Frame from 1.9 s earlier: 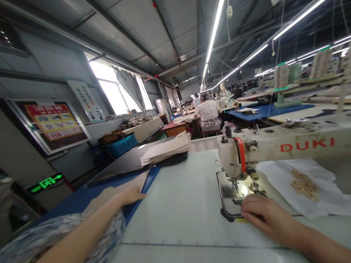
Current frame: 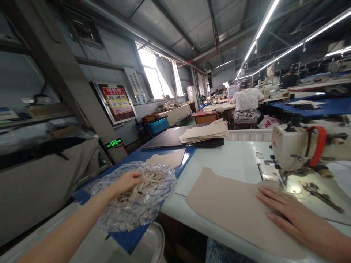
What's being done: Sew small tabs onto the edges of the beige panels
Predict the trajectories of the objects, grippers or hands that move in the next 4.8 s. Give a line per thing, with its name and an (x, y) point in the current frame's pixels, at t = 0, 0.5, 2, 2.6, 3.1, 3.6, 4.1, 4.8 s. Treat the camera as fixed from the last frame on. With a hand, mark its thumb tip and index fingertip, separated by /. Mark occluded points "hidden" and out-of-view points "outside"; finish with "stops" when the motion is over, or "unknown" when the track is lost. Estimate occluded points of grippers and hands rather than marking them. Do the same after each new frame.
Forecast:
small beige tab strip: hidden (132, 183) (277, 188) (281, 189) (274, 180) (275, 181) stops

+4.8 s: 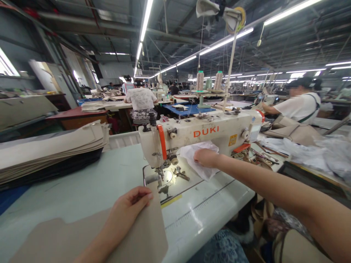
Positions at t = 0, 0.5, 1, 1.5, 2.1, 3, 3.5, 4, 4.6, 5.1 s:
small beige tab strip: (151, 194) (150, 194) (151, 194) (148, 192) (149, 196) (145, 200) (146, 200) (148, 202) (148, 195) (149, 196)
small gold metal ring: hidden (195, 155) (158, 188) (153, 188) (152, 193) (147, 199) (149, 198) (148, 202) (147, 196) (147, 197)
left hand: (153, 194)/(152, 197) (152, 195)/(152, 196) (147, 198)/(148, 200) (145, 196)/(146, 198) (149, 195)/(147, 198) (151, 196)/(149, 196) (150, 196)/(151, 196) (147, 204)/(147, 204) (148, 199)/(147, 201) (148, 198)/(146, 196)
right hand: (198, 161)/(198, 163) (198, 158)/(195, 159) (158, 193)/(155, 189) (156, 191)/(153, 190) (156, 194)/(153, 194) (146, 199)/(152, 195) (147, 199)/(153, 195) (147, 212)/(150, 201) (149, 196)/(156, 196) (149, 197)/(155, 196)

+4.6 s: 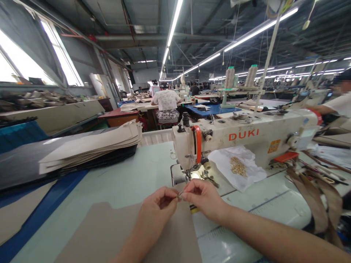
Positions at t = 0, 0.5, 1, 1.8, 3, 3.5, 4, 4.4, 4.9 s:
small beige tab strip: (180, 195) (181, 196) (180, 197) (182, 196) (184, 195) (187, 192) (188, 195) (189, 196) (188, 198)
left hand: (179, 199)/(179, 200) (180, 198)/(178, 195) (177, 200)/(177, 198) (179, 199)/(181, 200) (182, 210)/(183, 195) (185, 198)/(188, 204) stops
right hand: (182, 196)/(187, 198) (181, 197)/(187, 198) (183, 200)/(185, 199) (186, 196)/(183, 199) (187, 200)/(189, 201) (187, 195)/(190, 198) (195, 199)/(194, 202) (195, 207)/(195, 205) (193, 215)/(193, 214)

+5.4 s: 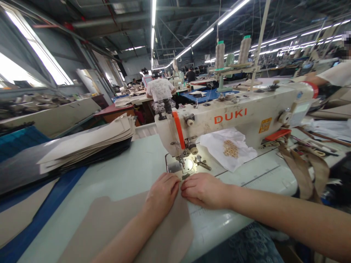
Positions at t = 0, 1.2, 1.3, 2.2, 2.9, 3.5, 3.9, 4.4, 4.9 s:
beige shaped panel: (131, 223) (131, 223) (131, 223) (131, 222) (141, 202) (139, 202) (138, 203) (138, 201) (141, 205)
small beige tab strip: (180, 183) (181, 182) (180, 182) (181, 179) (183, 166) stops
left hand: (178, 182)/(181, 186) (179, 180)/(181, 184) (179, 180)/(181, 184) (179, 182)/(184, 183) (181, 169)/(185, 168) stops
right hand: (185, 199)/(186, 201) (185, 199)/(184, 199) (185, 199)/(184, 199) (184, 191)/(186, 191) (187, 178)/(188, 177) (187, 175)/(187, 176) (187, 176)/(187, 176) (186, 176)/(187, 175) (187, 179)/(187, 178)

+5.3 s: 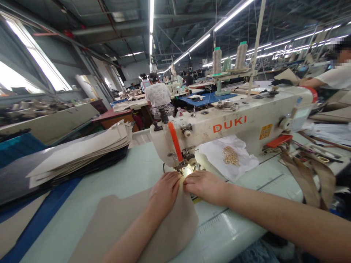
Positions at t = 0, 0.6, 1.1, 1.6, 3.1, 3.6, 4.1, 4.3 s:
beige shaped panel: (137, 221) (137, 217) (135, 220) (127, 240) (84, 148) stops
beige shaped panel: (15, 224) (15, 224) (15, 224) (15, 224) (15, 224) (31, 250) outside outside
left hand: (179, 180)/(184, 178) (179, 179)/(183, 178) (180, 179)/(184, 179) (174, 189)/(180, 187) (83, 160)/(78, 154) unknown

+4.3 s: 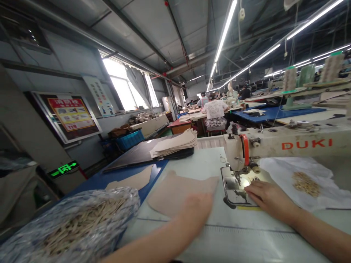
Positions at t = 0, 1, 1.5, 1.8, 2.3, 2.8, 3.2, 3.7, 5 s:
beige shaped panel: (181, 196) (200, 218) stops
small beige tab strip: hidden hidden (95, 207) (113, 200) (220, 180) (223, 184) stops
small gold metal ring: hidden hidden hidden hidden hidden hidden (289, 169) (276, 174) (229, 182)
right hand: (249, 191)/(246, 194) (226, 213)/(219, 202) (226, 212)/(220, 203) (225, 209)/(217, 202) (252, 197)/(247, 194) (287, 173)/(288, 167) (284, 170)/(287, 170) (277, 173)/(276, 174) (230, 185)/(229, 185)

